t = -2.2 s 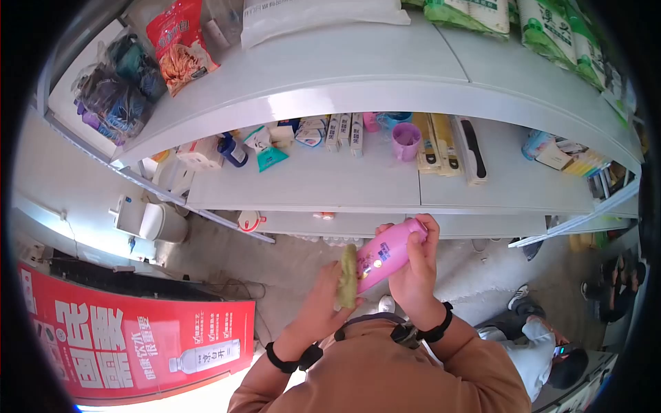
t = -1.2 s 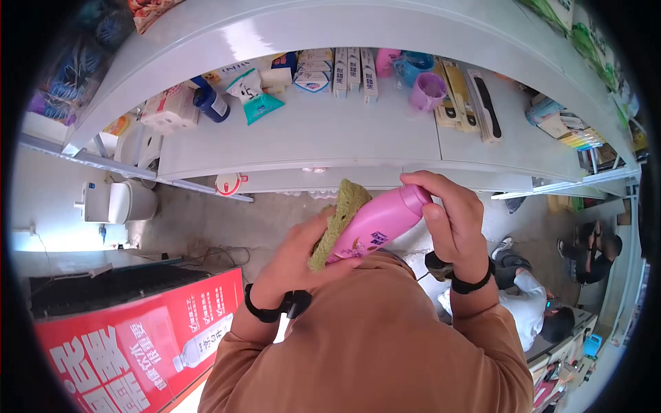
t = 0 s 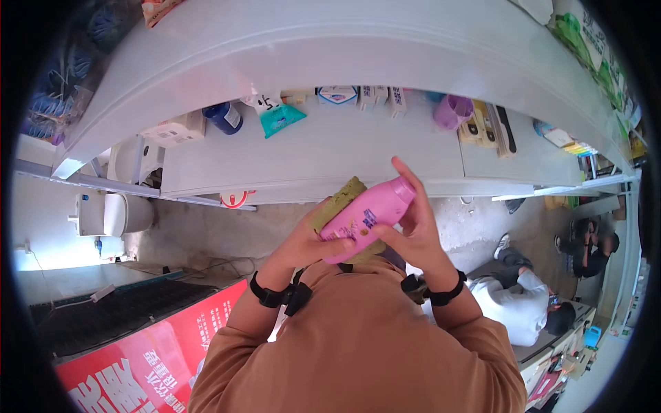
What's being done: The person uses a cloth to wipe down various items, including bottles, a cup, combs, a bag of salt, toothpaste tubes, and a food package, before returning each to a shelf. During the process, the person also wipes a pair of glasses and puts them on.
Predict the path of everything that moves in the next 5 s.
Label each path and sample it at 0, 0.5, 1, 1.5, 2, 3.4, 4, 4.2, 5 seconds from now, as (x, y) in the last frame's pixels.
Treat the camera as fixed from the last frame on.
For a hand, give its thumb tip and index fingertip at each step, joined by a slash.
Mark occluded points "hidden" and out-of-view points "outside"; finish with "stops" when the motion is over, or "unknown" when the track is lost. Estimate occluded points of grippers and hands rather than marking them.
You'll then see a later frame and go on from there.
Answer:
green cleaning cloth: (339, 204) (349, 211) (290, 257) (314, 237) (360, 232) (370, 371) (340, 358) (343, 372) (485, 261)
pink bottle: (369, 218) (454, 126) (415, 105) hidden hidden (420, 92) stops
purple cup in plastic wrap: (452, 112) (452, 112) (450, 116) (448, 121) (458, 134) (408, 349) (381, 369) (385, 380) (492, 287)
left hand: (354, 244)/(356, 199) (353, 205)/(352, 199) (287, 250)/(282, 240) (311, 234)/(306, 223) (363, 229)/(354, 216) (397, 392)/(363, 360) (367, 402)/(377, 363) outside/(380, 379) (509, 336)/(513, 274)
right hand: (372, 228)/(394, 163) (449, 134)/(469, 115) (416, 87)/(420, 72) (464, 117)/(474, 101) (466, 149)/(492, 122) (397, 371)/(405, 345) (375, 400)/(381, 404) (386, 407)/outside (537, 275)/(552, 257)

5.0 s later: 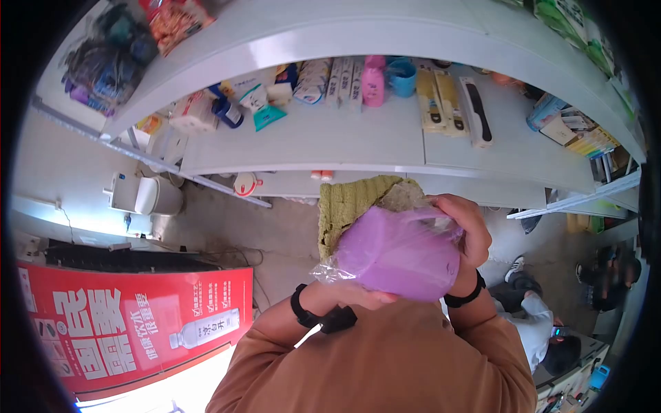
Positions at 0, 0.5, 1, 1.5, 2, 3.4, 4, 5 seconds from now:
green cleaning cloth: (351, 201) (388, 160) (273, 215) (244, 279) (243, 265) (313, 219) (355, 240) (472, 196)
purple cup in plastic wrap: (398, 253) (468, 178) (316, 257) (222, 318) (242, 323) (349, 258) (372, 273) (499, 205)
left hand: (398, 311)/(412, 234) (456, 250)/(449, 180) (337, 305)/(337, 238) (233, 302)/(264, 261) (250, 335)/(280, 275) (321, 226)/(354, 215) (349, 264)/(353, 232) (471, 237)/(490, 218)
right hand: (425, 226)/(439, 198) (463, 172)/(496, 135) (376, 253)/(403, 202) (264, 311)/(252, 298) (300, 302)/(296, 291) (394, 254)/(402, 208) (396, 254)/(395, 220) (488, 218)/(480, 228)

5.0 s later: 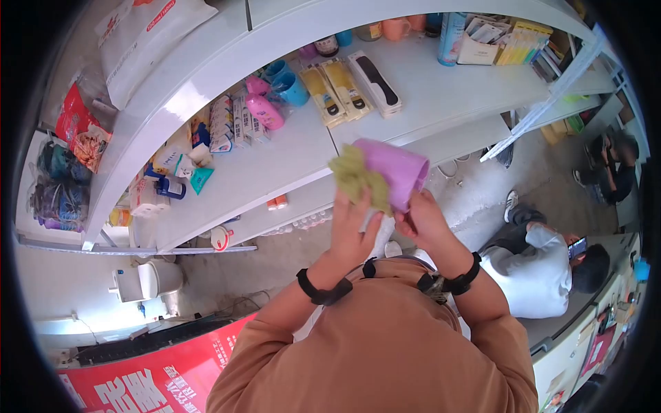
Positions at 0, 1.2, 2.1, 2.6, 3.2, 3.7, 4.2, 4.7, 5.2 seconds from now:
green cleaning cloth: (359, 178) (225, 245) (286, 214) (287, 217) (257, 307) (219, 294) (278, 291) (240, 296) (195, 274)
purple cup in plastic wrap: (395, 172) (288, 118) stops
packaged yellow comb: (345, 89) (345, 89) (342, 99) (291, 241) (264, 299) (229, 314) (249, 313) (213, 277) (186, 291)
left hand: (384, 218)/(386, 192) (212, 248)/(223, 239) (270, 219)/(282, 209) (252, 234)/(274, 213) (261, 299)/(267, 288) (218, 330)/(218, 311) (284, 330)/(280, 303) (240, 297)/(234, 268) (197, 296)/(191, 273)
right hand: (401, 188)/(395, 202) (301, 126)/(309, 129) (364, 132)/(338, 103) (338, 294)/(320, 276) (301, 335)/(294, 320) (299, 314)/(262, 307) (307, 328)/(273, 317) (265, 290)/(233, 273) (220, 290)/(204, 281)

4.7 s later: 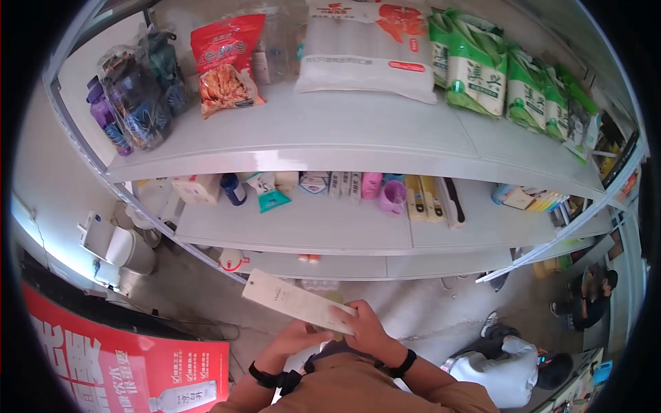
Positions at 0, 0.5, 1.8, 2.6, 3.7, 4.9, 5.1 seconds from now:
green cleaning cloth: (322, 329) (265, 291) (338, 358) (335, 395) (341, 408) outside outside
packaged yellow comb: (299, 303) (246, 303) (322, 361) (321, 396) (327, 408) outside outside
left hand: (326, 330)/(324, 302) (258, 313)/(257, 287) (325, 369)/(330, 362) (323, 403)/(329, 398) outside/(335, 409) outside outside
right hand: (346, 330)/(332, 307) (292, 318)/(279, 302) (344, 396)/(344, 393) outside outside outside outside

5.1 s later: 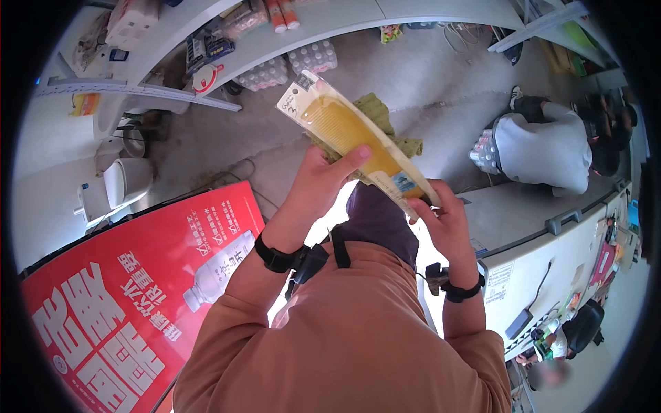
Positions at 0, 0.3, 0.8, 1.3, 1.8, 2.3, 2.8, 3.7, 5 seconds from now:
green cleaning cloth: (378, 119) (376, 119) (378, 46) outside outside outside outside outside outside
packaged yellow comb: (357, 145) (356, 143) (360, 69) outside outside outside outside outside outside
left hand: (364, 146)/(368, 134) (363, 146)/(369, 133) (364, 68)/(368, 66) outside outside outside outside outside outside
right hand: (410, 202)/(413, 186) (409, 204)/(413, 187) (418, 131)/(419, 119) (431, 20)/(431, 18) outside outside outside outside outside

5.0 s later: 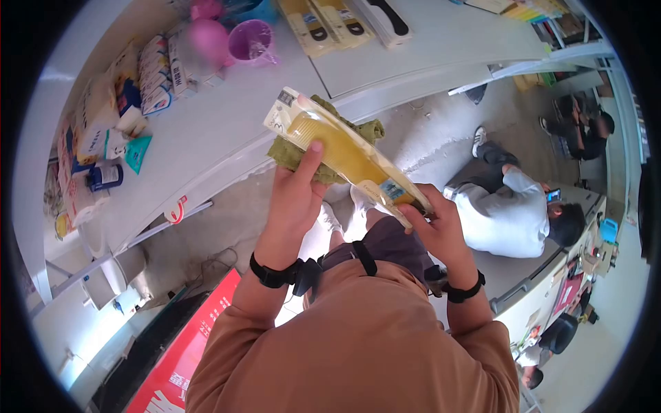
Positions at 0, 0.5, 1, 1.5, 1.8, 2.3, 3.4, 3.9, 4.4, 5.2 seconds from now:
green cleaning cloth: (320, 145) (359, 149) (416, 162) (351, 142) (314, 151) (232, 250) (245, 232) (328, 182) (360, 199) (423, 294)
packaged yellow comb: (348, 155) (380, 160) (363, 164) (402, 160) (382, 134) (334, 15) stops
packaged black comb: (386, 13) (386, 13) (386, 13) (386, 13) (386, 13) (386, 13) (390, 9) (310, 196) (304, 208) (329, 336)
left hand: (314, 143)/(315, 126) (356, 147)/(353, 128) (393, 191)/(390, 173) (339, 123)/(349, 114) (310, 140)/(310, 123) (223, 259)/(215, 244) (236, 239)/(228, 219) (303, 219)/(322, 182) (323, 233)/(349, 209) (407, 319)/(420, 291)
right hand: (402, 208)/(403, 192) (427, 219)/(429, 202) (422, 225)/(419, 216) (449, 208)/(461, 186) (442, 176)/(441, 156) (348, 17)/(350, 8) (415, 56)/(406, 28) (402, 244)/(371, 240) (384, 274)/(351, 263) (412, 291)/(397, 275)

